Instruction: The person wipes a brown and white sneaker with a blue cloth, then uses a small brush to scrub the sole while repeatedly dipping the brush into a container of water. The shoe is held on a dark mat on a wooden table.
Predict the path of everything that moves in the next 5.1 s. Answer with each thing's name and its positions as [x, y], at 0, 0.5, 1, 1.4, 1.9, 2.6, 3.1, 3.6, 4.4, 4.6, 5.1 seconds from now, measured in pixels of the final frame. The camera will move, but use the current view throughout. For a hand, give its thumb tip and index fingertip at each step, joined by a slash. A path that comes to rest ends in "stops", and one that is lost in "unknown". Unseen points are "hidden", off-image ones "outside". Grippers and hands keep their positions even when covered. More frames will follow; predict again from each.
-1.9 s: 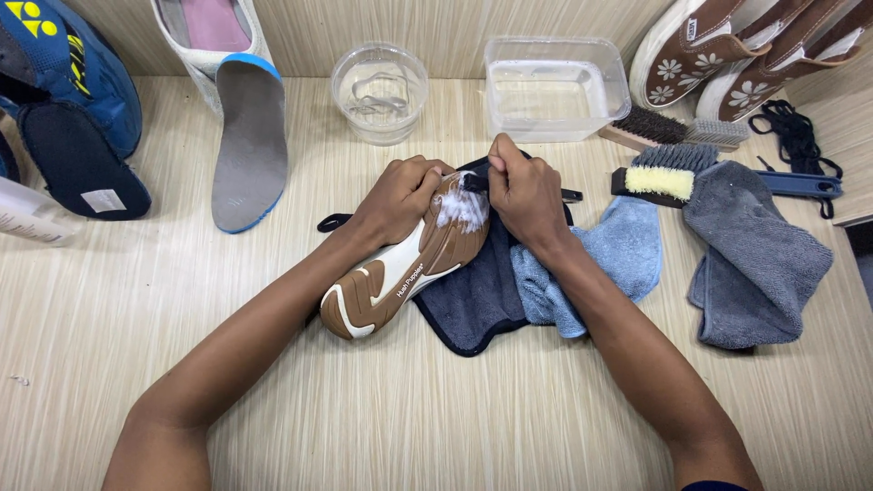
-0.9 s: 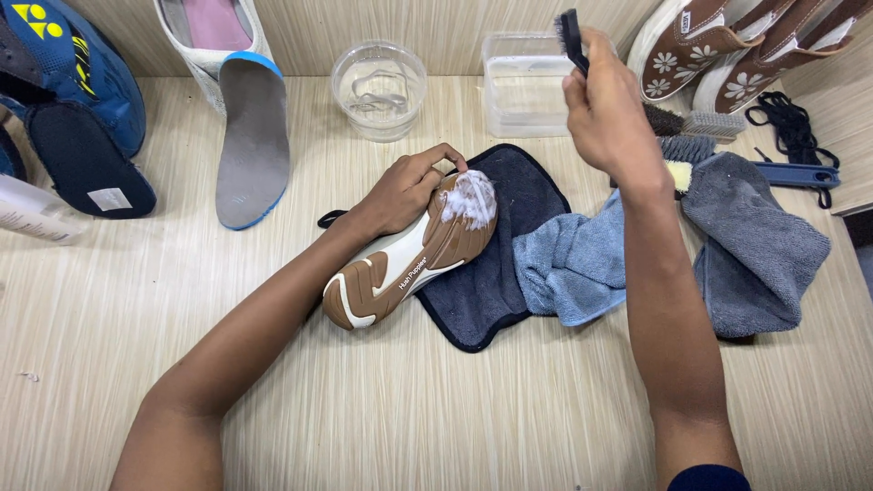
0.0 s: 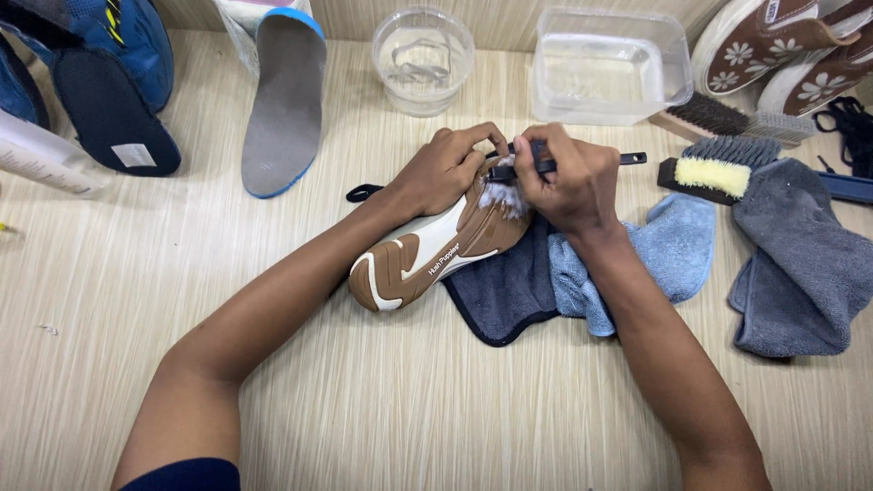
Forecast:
small black brush: [565, 165] [557, 179] [572, 173] [585, 182] [553, 191] [578, 169] [556, 180] [567, 177] [574, 170] [579, 165] [559, 174]
right hand: [521, 136]/[526, 145] [522, 143]/[535, 156] [544, 148]/[551, 160] [558, 157]/[570, 169] [523, 172]/[538, 187] [546, 147]/[560, 156] [524, 159]/[542, 173] [531, 156]/[547, 170] [538, 149]/[547, 164] [546, 139]/[556, 148] [527, 155]/[541, 168]

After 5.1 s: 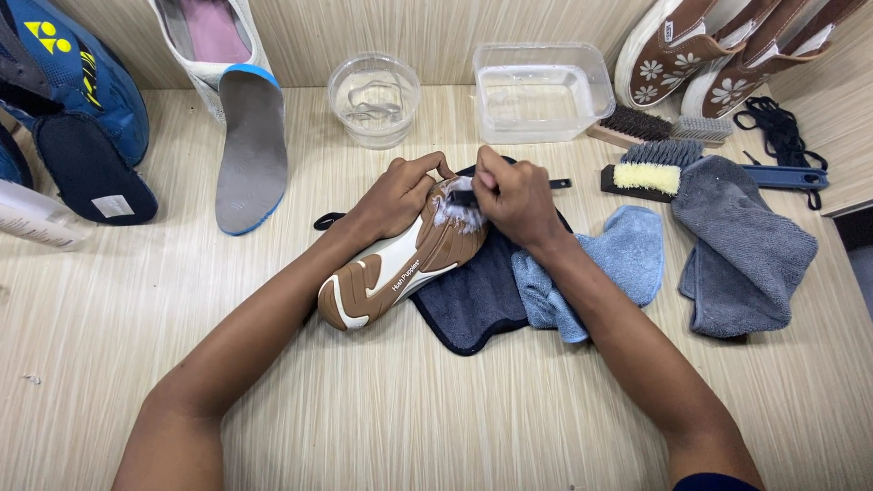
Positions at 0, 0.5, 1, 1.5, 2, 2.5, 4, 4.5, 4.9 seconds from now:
small black brush: [509, 191] [502, 199] [512, 195] [529, 180] [515, 188] [512, 190] [512, 190] [526, 178] [512, 192]
right hand: [478, 177]/[492, 186] [470, 189]/[486, 199] [483, 185]/[494, 198] [501, 159]/[509, 169] [485, 170]/[496, 184] [479, 176]/[492, 190] [483, 173]/[492, 186] [492, 164]/[504, 174] [482, 178]/[497, 192]

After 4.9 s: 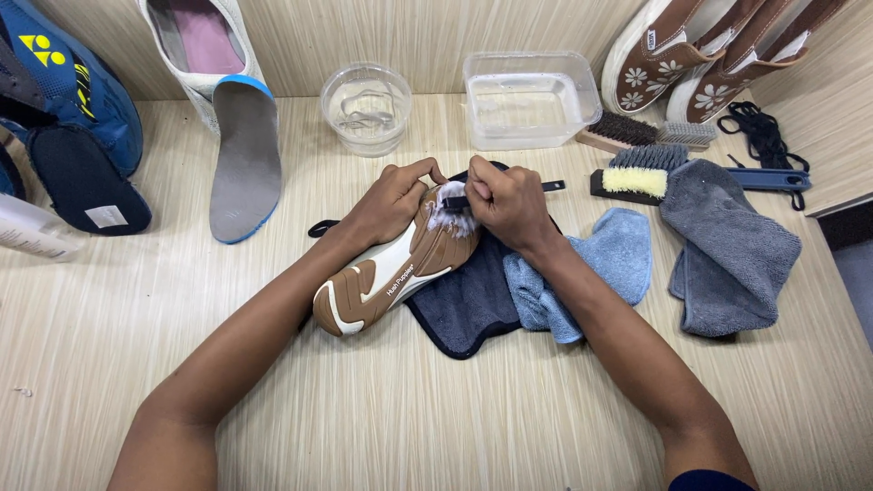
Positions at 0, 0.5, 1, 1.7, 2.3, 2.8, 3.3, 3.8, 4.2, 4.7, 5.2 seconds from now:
small black brush: [503, 195] [517, 181] [488, 202] [511, 182] [498, 188] [502, 182] [489, 193] [487, 199] [508, 177] [485, 199] [507, 181]
right hand: [473, 182]/[489, 195] [485, 163]/[495, 172] [459, 192]/[477, 207] [479, 166]/[491, 178] [468, 177]/[477, 194] [471, 167]/[482, 182] [464, 181]/[475, 201] [456, 189]/[471, 208] [479, 161]/[488, 173] [452, 190]/[472, 208] [473, 165]/[486, 182]

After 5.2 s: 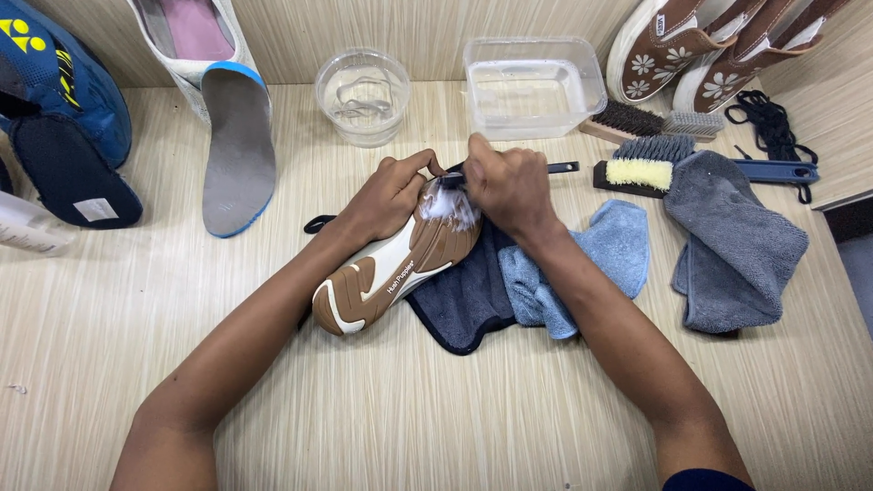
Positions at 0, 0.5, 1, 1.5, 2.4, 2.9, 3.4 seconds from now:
small black brush: [509, 173] [506, 170] [487, 191] [513, 179] [505, 195] [522, 195] [529, 190]
right hand: [474, 157]/[487, 174] [470, 159]/[486, 171] [457, 181]/[473, 196] [480, 164]/[491, 176] [476, 181]/[492, 197] [496, 179]/[507, 196] [502, 173]/[513, 188]

